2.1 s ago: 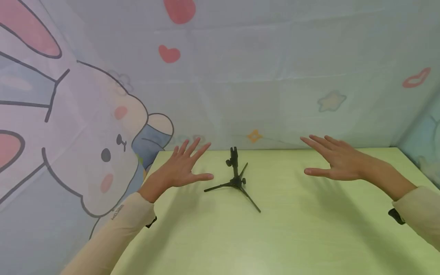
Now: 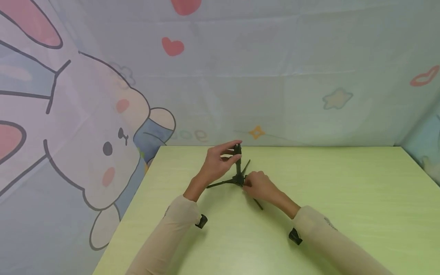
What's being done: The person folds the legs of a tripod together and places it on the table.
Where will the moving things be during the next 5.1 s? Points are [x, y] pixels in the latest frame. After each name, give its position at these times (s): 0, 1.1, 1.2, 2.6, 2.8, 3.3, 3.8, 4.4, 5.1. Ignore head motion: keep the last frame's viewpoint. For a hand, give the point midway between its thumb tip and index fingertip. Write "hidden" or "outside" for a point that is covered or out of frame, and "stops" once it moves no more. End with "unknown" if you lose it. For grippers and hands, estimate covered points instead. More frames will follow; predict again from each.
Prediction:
black folding tripod: [239, 175] [236, 168] stops
left hand: [239, 148] [236, 147] [236, 148] [235, 146] [235, 146] [232, 150] [226, 170] [228, 177] [230, 177]
right hand: [244, 186] [239, 177] [238, 177] [236, 174] stops

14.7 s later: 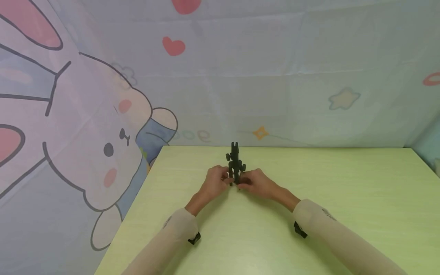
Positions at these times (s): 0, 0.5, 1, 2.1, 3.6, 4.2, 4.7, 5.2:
left hand: [230, 177] [234, 176] [232, 175] [233, 177] [233, 179] [233, 180] [230, 165] [232, 150]

